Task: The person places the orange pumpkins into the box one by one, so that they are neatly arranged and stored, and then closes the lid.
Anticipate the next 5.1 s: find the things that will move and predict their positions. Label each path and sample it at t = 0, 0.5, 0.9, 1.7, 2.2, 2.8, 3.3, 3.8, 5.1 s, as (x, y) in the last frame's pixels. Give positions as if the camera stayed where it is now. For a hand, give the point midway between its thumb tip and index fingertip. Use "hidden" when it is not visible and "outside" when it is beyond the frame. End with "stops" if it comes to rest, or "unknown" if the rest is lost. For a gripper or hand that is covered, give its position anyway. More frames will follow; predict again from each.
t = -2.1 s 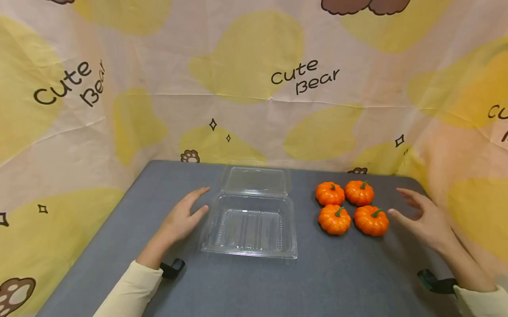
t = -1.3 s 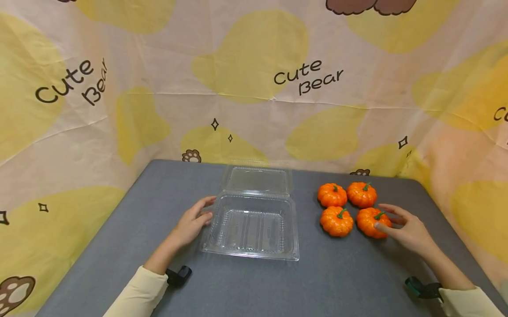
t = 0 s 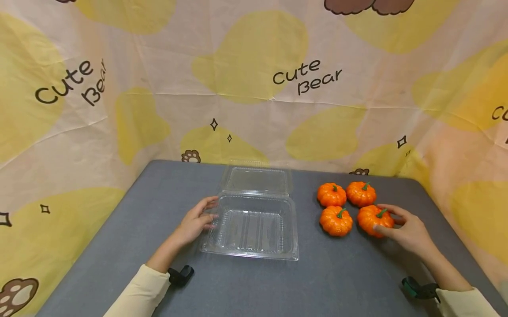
small orange pumpkin: (375, 221) (373, 213) (360, 209) (319, 200) (294, 201) (266, 213) (249, 221) (236, 228) (230, 234)
right hand: (373, 217) (373, 208) (359, 204) (317, 197) (291, 201) (262, 211) (244, 220) (231, 227) (225, 234)

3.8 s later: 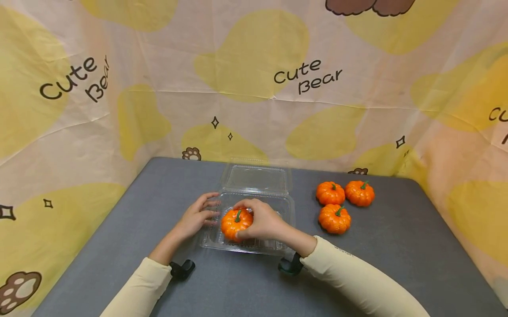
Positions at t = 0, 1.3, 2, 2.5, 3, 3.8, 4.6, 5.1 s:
right hand: (232, 224) (226, 230) (226, 227) (231, 221) (244, 215) (284, 196) (320, 194) (334, 200)

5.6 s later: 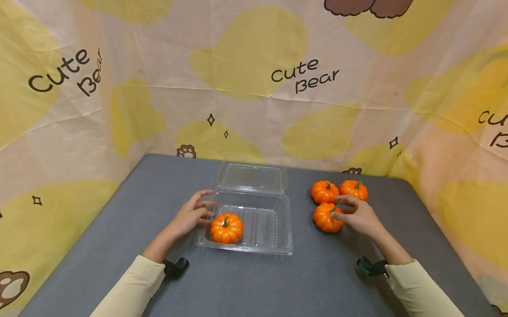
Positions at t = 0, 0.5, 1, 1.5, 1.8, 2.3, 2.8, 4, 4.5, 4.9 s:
small orange pumpkin: (328, 217) (328, 217) (328, 217) (327, 217) (324, 214) (314, 207) (302, 204) (270, 221) (262, 228) (260, 231)
right hand: (330, 206) (327, 210) (326, 211) (326, 211) (324, 209) (312, 202) (300, 199) (264, 217) (257, 224) (253, 228)

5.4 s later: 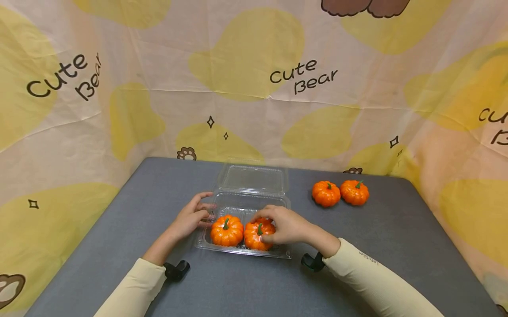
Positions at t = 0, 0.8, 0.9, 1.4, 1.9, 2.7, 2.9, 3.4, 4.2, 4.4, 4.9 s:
right hand: (253, 232) (255, 224) (257, 221) (270, 203) (285, 186) (314, 166) (323, 162) (340, 158) (356, 170) (359, 174) (359, 183)

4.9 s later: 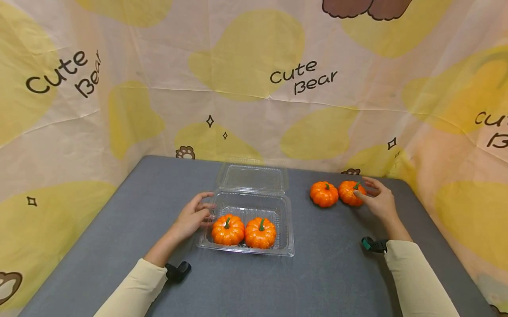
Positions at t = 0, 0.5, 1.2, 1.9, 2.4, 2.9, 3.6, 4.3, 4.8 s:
small orange pumpkin: (352, 194) (351, 193) (351, 193) (359, 191) (356, 191) (349, 186) (330, 178) (301, 176) (284, 176)
right hand: (357, 184) (356, 186) (355, 190) (364, 189) (360, 188) (354, 183) (332, 178) (303, 176) (284, 176)

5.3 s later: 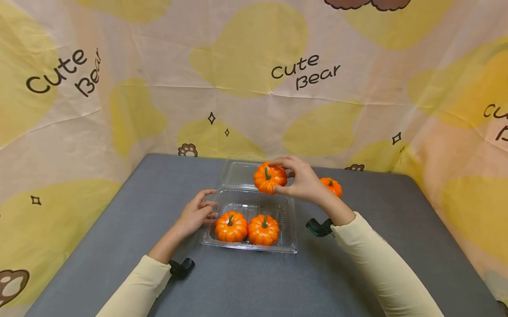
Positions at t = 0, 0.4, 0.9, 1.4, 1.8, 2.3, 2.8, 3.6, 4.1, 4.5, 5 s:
small orange pumpkin: (270, 178) (255, 184) (243, 191) (241, 199) stops
right hand: (268, 178) (252, 184) (239, 194) (236, 201) (234, 201) (233, 200) (233, 203) (231, 204) (234, 202) (244, 196) (264, 185)

